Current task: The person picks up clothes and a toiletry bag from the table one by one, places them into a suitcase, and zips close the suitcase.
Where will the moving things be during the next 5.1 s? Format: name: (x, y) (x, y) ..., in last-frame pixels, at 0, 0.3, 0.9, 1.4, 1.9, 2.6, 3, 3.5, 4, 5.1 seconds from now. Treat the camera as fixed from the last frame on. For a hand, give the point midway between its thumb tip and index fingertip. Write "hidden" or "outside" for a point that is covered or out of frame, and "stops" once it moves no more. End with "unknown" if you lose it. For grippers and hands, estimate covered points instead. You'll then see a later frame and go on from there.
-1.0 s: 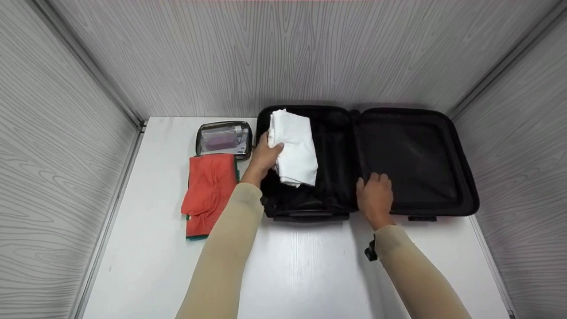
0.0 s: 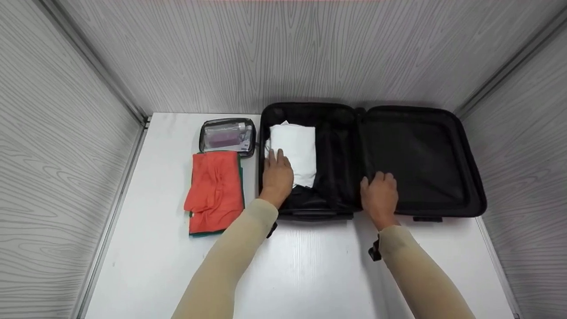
left hand: (283, 162) (285, 167) (281, 167) (269, 160) (220, 164) (204, 193) (185, 188) (196, 188) (198, 188) (207, 178)

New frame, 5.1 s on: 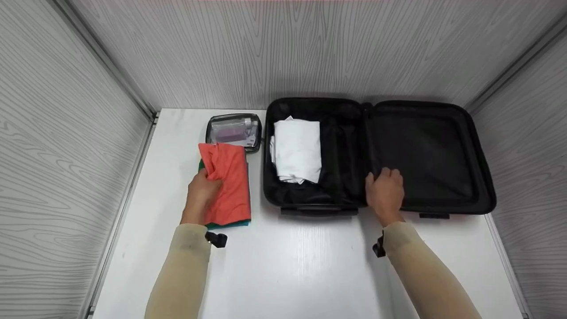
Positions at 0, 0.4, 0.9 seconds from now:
folded coral-red garment: (226, 183) (228, 178) (236, 161)
left hand: (213, 172) (216, 162) (226, 142)

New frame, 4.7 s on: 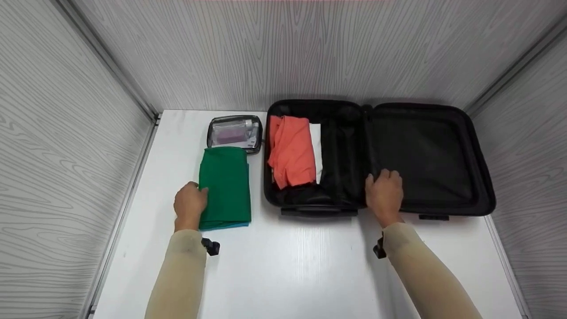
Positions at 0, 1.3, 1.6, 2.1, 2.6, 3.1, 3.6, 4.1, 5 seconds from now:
left hand: (198, 183) (199, 186) (202, 187) (201, 177) (203, 187) (212, 177) (204, 182) (200, 183) (208, 174)

